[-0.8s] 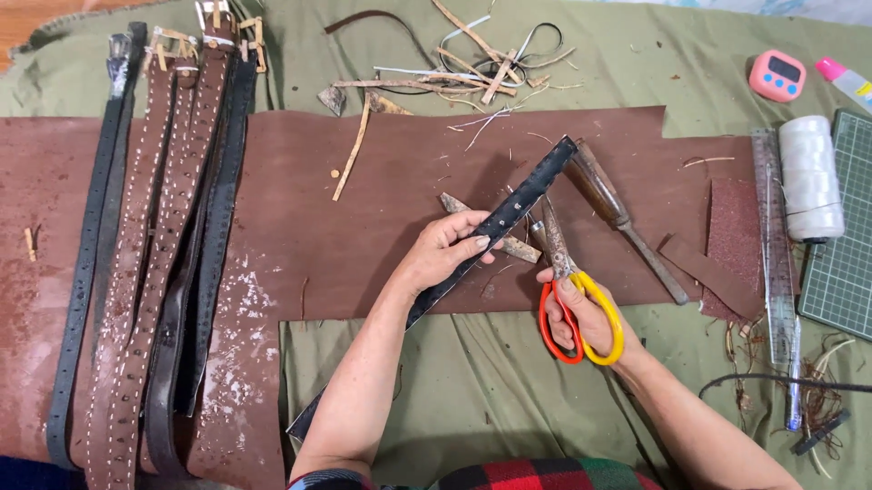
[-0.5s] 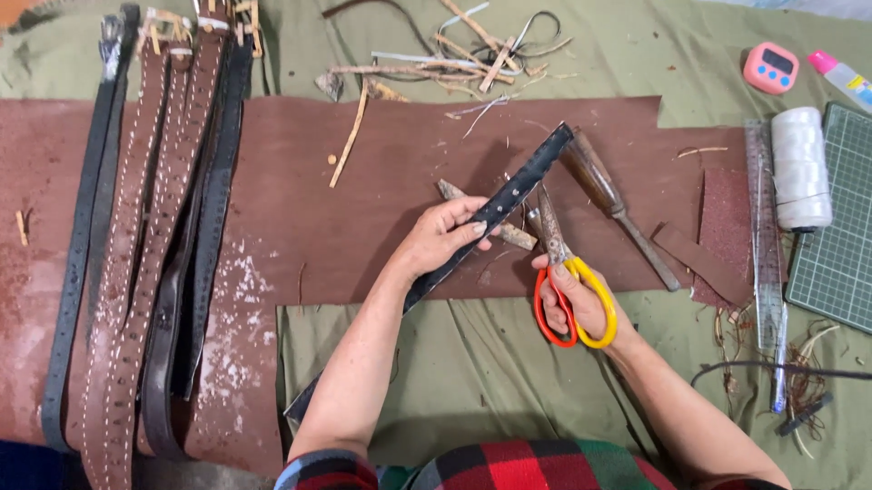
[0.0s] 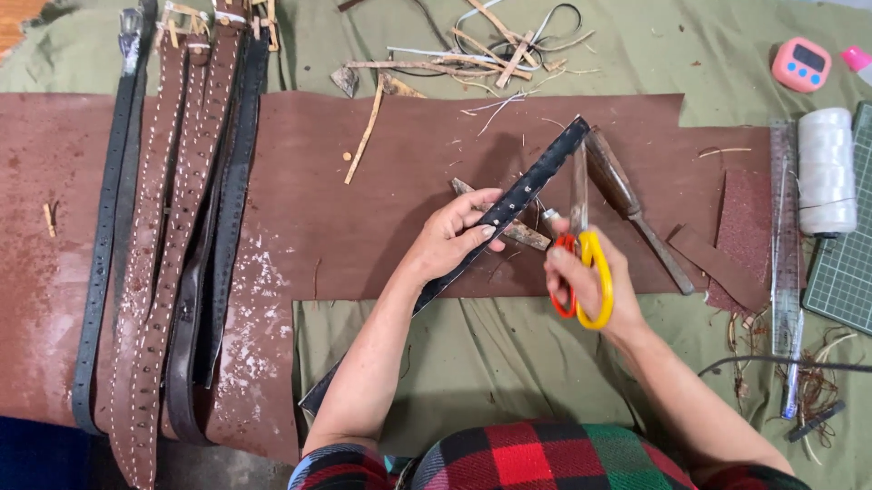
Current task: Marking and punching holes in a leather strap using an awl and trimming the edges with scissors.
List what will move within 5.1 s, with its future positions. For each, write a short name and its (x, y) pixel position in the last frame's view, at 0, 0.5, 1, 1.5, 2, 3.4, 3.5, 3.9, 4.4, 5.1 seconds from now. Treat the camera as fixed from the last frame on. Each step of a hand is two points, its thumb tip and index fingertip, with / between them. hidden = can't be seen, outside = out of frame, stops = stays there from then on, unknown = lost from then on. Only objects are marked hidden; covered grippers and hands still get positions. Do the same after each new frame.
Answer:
black leather strap with punched holes: (461, 259) (483, 270) (470, 254) (449, 255) (448, 251) (457, 257) (455, 257) (450, 266) (425, 256) (423, 265)
scissors with red and yellow handles: (580, 238) (591, 194) (609, 208) (615, 248) (578, 290) (623, 282) stops
awl with pale wooden handle: (553, 220) (553, 220) (553, 220) (553, 220) (553, 220) (553, 220) (553, 220) (585, 204) (594, 214) (604, 205)
left hand: (491, 233)/(504, 191) (499, 259)/(512, 239) (484, 251)/(492, 230) (465, 255)/(471, 229) (480, 241)/(484, 216) (450, 280)/(442, 260) (445, 282)/(440, 264) (436, 301)/(425, 274) (403, 299)/(406, 270) (400, 300)/(408, 281)
right hand: (554, 248)/(553, 228) (548, 208)/(560, 203) (573, 224)/(582, 218) (585, 275)/(592, 239) (573, 323)/(571, 274) (610, 260)/(613, 235) (589, 247)/(595, 215) (582, 244)/(594, 214) (600, 251)/(606, 224) (600, 241)/(611, 216)

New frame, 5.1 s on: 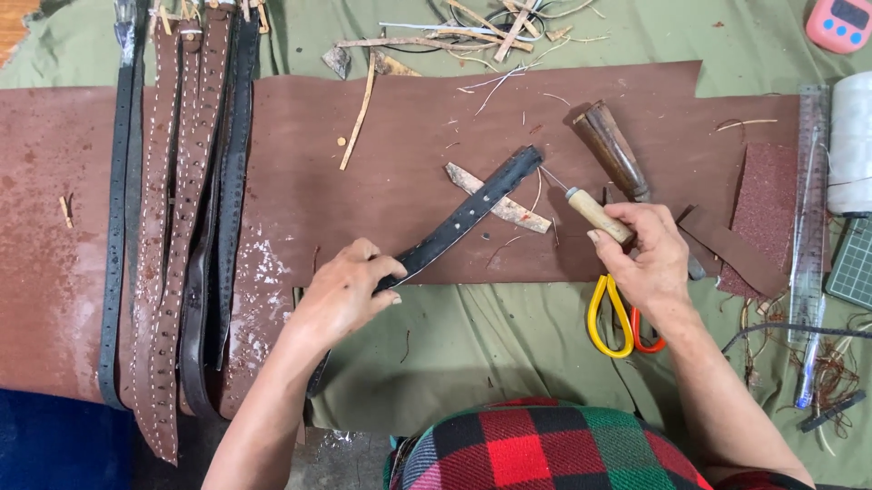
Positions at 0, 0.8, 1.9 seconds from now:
left hand: (390, 297)/(398, 278) (373, 347)/(363, 307) (333, 348)/(338, 299)
right hand: (598, 234)/(609, 209) (585, 224)/(600, 198) (574, 231)/(588, 207)

